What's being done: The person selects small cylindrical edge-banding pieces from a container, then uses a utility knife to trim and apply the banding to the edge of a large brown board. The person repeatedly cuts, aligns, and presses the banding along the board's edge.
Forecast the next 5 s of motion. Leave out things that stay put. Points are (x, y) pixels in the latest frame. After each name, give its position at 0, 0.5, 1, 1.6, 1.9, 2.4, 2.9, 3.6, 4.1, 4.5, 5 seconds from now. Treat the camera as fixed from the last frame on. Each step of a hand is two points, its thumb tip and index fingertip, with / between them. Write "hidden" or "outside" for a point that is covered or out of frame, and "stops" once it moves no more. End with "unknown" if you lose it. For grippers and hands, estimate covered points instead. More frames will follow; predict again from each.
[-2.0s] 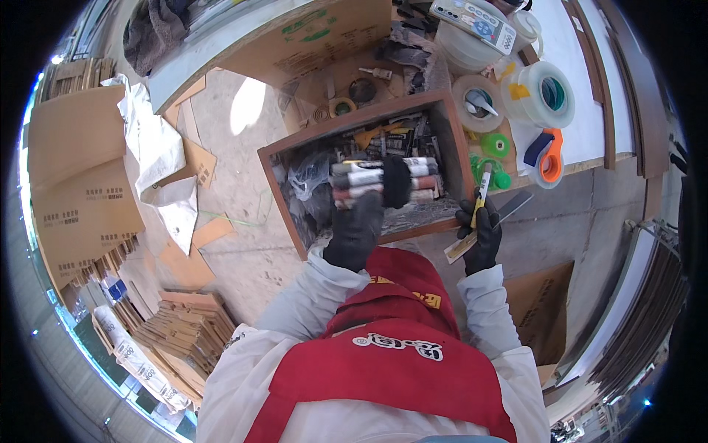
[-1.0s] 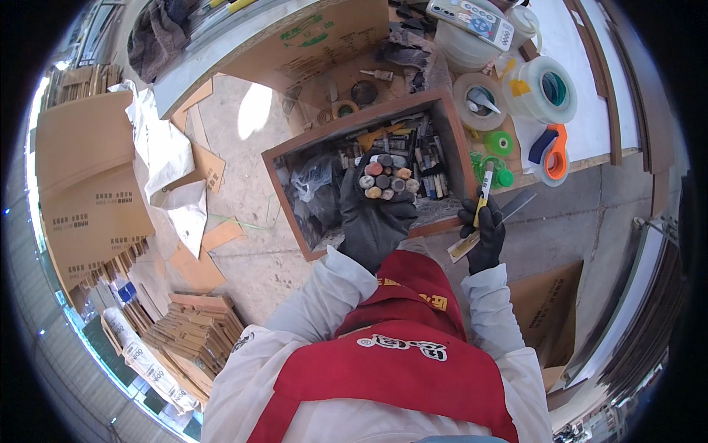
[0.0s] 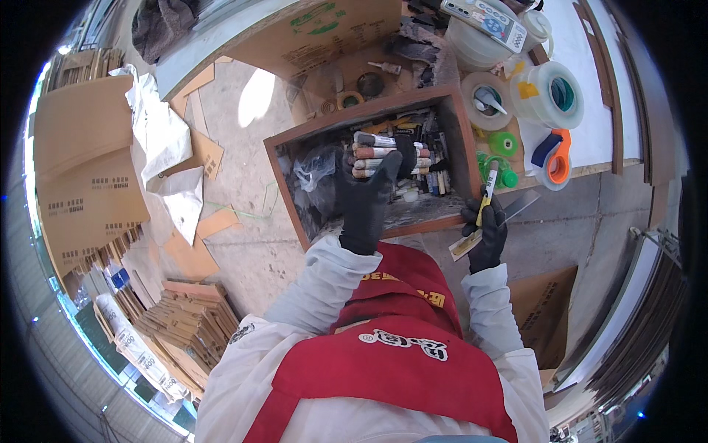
black-banded bundle of wax crayons: (392, 156) (380, 163) (381, 162) (386, 177) (384, 173) (380, 166) stops
black-banded bundle of wax crayons: hidden hidden hidden (435, 166) (435, 166) (435, 166) (428, 160) (414, 203) (412, 201) (413, 196) (401, 183)
left hand: (400, 157)/(388, 144) (408, 167)/(371, 127) (406, 166)/(374, 125) (391, 167)/(376, 154) (404, 146)/(379, 128) (437, 182)/(422, 160) (438, 169)/(405, 127) (414, 220)/(408, 175) (417, 216)/(408, 177) (425, 215)/(412, 178) (419, 214)/(402, 172)

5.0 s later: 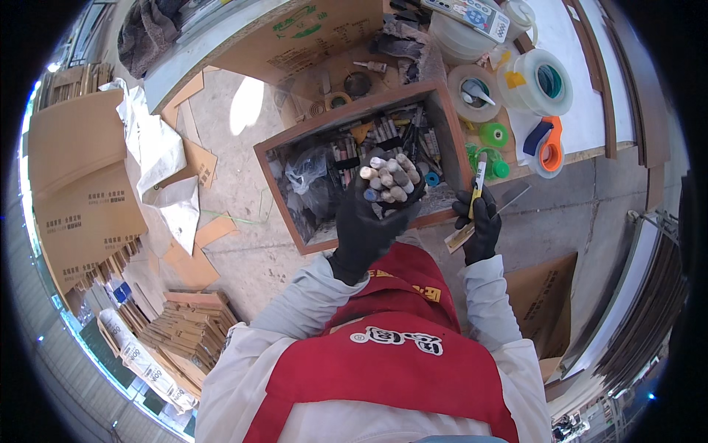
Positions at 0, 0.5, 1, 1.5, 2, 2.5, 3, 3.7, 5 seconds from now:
black-banded bundle of wax crayons: (391, 181) (387, 178) (387, 177) (379, 169) (382, 171) (374, 171) (409, 150) (421, 140) (421, 140)
blue-grey wax crayon: hidden hidden hidden hidden (393, 184) (396, 203) (470, 172) (416, 194) (381, 278)
yellow utility knife, metal strip and crayon bunch: (475, 208) (474, 209) (473, 209) (457, 203) (440, 201) (425, 224) (484, 232) (463, 236) (460, 215)
left hand: (411, 210)/(392, 169) (359, 165)/(390, 157) (354, 166)/(385, 158) (364, 165)/(380, 149) (369, 163)/(385, 155) (365, 157)/(380, 164) (420, 145)/(411, 135) (407, 193)/(403, 184) (375, 288)/(375, 286)

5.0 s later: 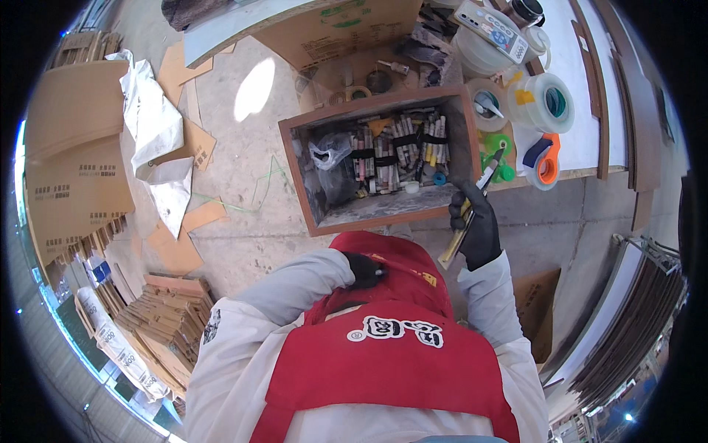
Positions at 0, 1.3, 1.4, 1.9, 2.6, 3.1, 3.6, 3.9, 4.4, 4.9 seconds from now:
black-banded bundle of wax crayons: (386, 163) hidden hidden (374, 161) (372, 218) (365, 240) (369, 228) (371, 215) (383, 152) (386, 160)
yellow utility knife, metal strip and crayon bunch: (469, 210) (478, 209) (479, 209) (479, 208) (434, 231) (413, 257) (484, 201) stops
left hand: (373, 281)/(372, 279) (405, 162)/(387, 132) (401, 160)/(386, 130) (381, 170)/(361, 125) (374, 223)/(323, 174) (383, 258)/(382, 224) (387, 235)/(381, 203) (376, 226)/(374, 196) (399, 163)/(371, 137) (443, 154)/(438, 132)
right hand: (467, 185)/(454, 180) (484, 183)/(474, 177) (483, 183)/(474, 177) (484, 185)/(470, 178) (424, 223)/(414, 215) (402, 260)/(400, 244) (499, 174)/(491, 163) (493, 176)/(490, 166) (494, 174)/(487, 171) (489, 181)/(482, 173)

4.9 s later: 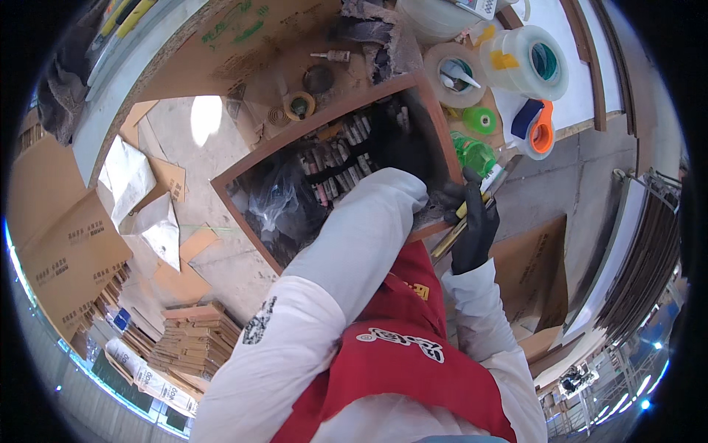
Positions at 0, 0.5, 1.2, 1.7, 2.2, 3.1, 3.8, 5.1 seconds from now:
black-banded bundle of wax crayons: (352, 167) hidden hidden hidden (368, 174) hidden hidden hidden
black-banded bundle of wax crayons: (384, 155) (366, 172) (378, 187) (409, 158) (403, 162) stops
left hand: (418, 146)/(406, 121) (368, 171)/(360, 158) (382, 190)/(373, 165) (397, 148)/(373, 127) (387, 189)/(370, 155) (376, 156)/(368, 138) (351, 173)/(350, 164) (361, 183)/(352, 155)

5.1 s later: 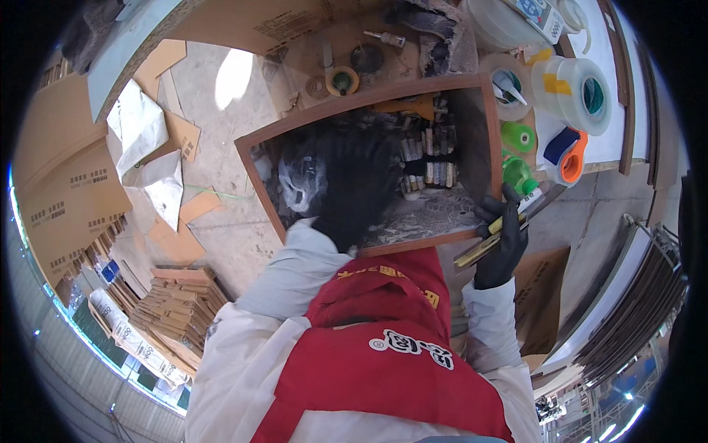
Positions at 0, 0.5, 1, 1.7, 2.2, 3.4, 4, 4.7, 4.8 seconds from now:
crumpled clear plastic bag: (301, 179) (306, 178) (396, 215) (343, 205) (297, 185) (285, 180) stops
left hand: (393, 173)/(390, 143) (314, 213)/(314, 202) (396, 247)/(400, 220) (353, 227)/(352, 205) (314, 224)/(300, 199) (350, 170)/(342, 156) (368, 146)/(352, 143) (367, 153)/(366, 137) (361, 165)/(365, 139)

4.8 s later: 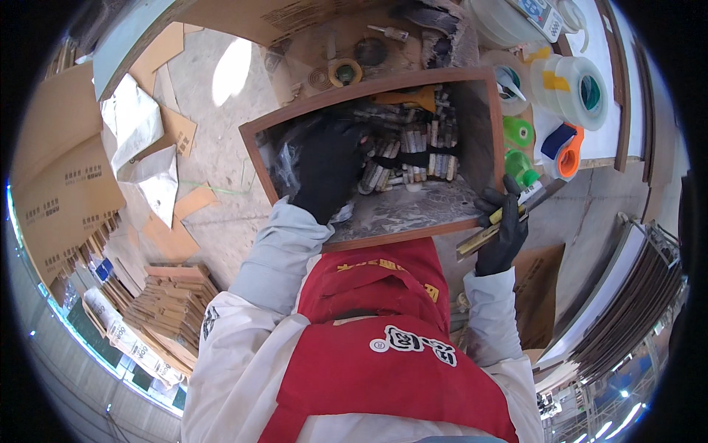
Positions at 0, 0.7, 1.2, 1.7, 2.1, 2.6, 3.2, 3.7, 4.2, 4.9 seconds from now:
black-banded bundle of wax crayons: (381, 164) (381, 164) (381, 164) (381, 164) (381, 164) (381, 164) (381, 164) (381, 164) (385, 162) (397, 166)
black-banded bundle of wax crayons: (351, 146) (344, 151) (363, 129) (363, 129) (369, 120) (333, 138) (326, 143) (364, 151) hidden hidden
crumpled clear plastic bag: (290, 164) (336, 202) (311, 160) stops
pink wax crayon: hidden (324, 154) (315, 141) hidden hidden hidden hidden hidden hidden hidden
left hand: (364, 155)/(368, 130) (321, 166)/(314, 150) (297, 147)/(295, 136) (325, 145)/(324, 128) (369, 141)/(360, 126) (337, 156)/(324, 133) (327, 155)/(310, 135) (363, 162)/(348, 137) (400, 166)/(367, 129) (408, 185)/(407, 165)

